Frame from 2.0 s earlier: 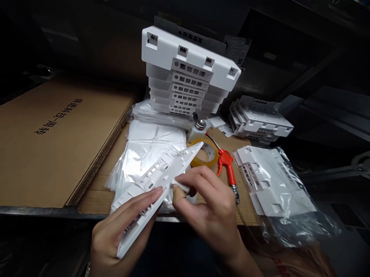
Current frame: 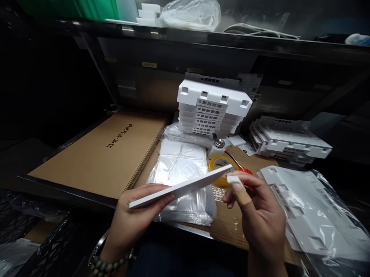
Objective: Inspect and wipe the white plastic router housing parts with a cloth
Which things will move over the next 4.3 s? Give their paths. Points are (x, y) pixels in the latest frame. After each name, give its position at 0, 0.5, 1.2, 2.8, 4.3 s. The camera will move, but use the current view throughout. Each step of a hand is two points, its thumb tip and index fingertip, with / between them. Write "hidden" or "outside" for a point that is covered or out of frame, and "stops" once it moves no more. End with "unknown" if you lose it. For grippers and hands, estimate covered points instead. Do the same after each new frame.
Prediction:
white plastic router housing: (182, 187) (200, 195) (196, 197) (178, 218) (164, 208)
small white wiping pad: (234, 181) (238, 214) (181, 253) (249, 191) (224, 171)
red air blow gun: (246, 173) (246, 173) (246, 173) (246, 173) (247, 181)
left hand: (176, 196)/(173, 191) (140, 179)/(162, 168) (182, 184)/(175, 166) (142, 203)/(152, 186) (113, 191)/(154, 183)
right hand: (234, 185)/(233, 178) (241, 221)/(240, 214) (187, 259)/(180, 259) (258, 195)/(255, 188) (246, 180)/(251, 177)

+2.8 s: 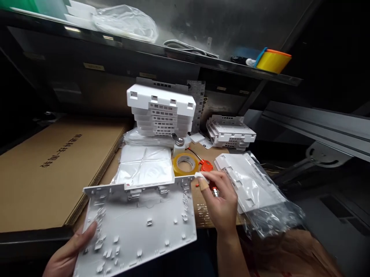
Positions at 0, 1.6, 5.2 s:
white plastic router housing: (145, 223) (112, 214) (177, 224)
small white wiping pad: (200, 177) (187, 166) (187, 166)
left hand: (97, 221)/(112, 199) (38, 215)/(100, 192) (136, 209)/(145, 208)
right hand: (202, 178)/(199, 172) (204, 169)/(209, 166) (216, 209)/(203, 205)

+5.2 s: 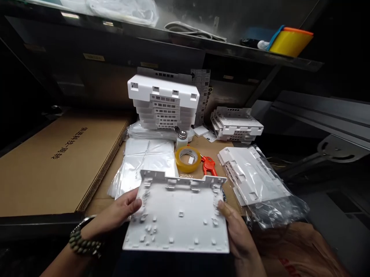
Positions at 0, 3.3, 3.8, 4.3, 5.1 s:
white plastic router housing: (179, 215) (290, 153) (259, 172) (251, 173) outside
stack of bagged white housings: (253, 177) (253, 177) (253, 177) (246, 190) hidden
clear plastic bag: hidden (306, 200) (264, 190) (253, 189) hidden
right hand: (218, 202)/(205, 198) (308, 199)/(311, 184) (271, 204)/(264, 175) (270, 172)/(267, 174) unknown

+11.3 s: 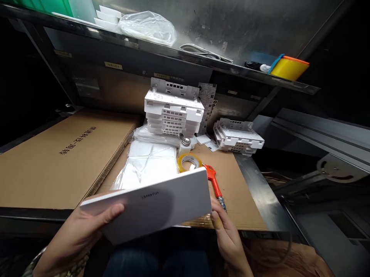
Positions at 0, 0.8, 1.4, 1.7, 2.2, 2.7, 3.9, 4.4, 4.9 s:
white plastic router housing: (153, 206) (158, 206) (126, 203) (114, 194) (127, 182) (130, 186) hidden hidden (135, 215)
small white wiping pad: (192, 167) (192, 167) (181, 176) (172, 184) (143, 209) (96, 242) (176, 197) (181, 172) (184, 168)
left hand: (124, 205)/(125, 192) (132, 221)/(138, 210) (82, 197)/(107, 190) (72, 185)/(104, 166) (92, 175)/(110, 164) (98, 177)/(108, 164) unknown
right hand: (212, 212)/(202, 199) (197, 204)/(194, 191) (186, 175)/(178, 172) (188, 167)/(190, 166) (139, 204)/(124, 198) (107, 243)/(93, 235) (183, 203)/(174, 198) (189, 177)/(184, 172) (187, 170)/(184, 166)

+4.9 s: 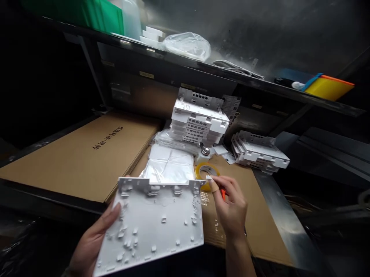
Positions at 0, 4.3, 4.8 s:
white plastic router housing: (157, 219) (202, 245) (250, 243)
left hand: (125, 204)/(132, 180) (183, 221)/(181, 217) (162, 208)/(169, 206)
right hand: (211, 181)/(209, 177) (251, 239)/(227, 230) (297, 264)/(269, 244)

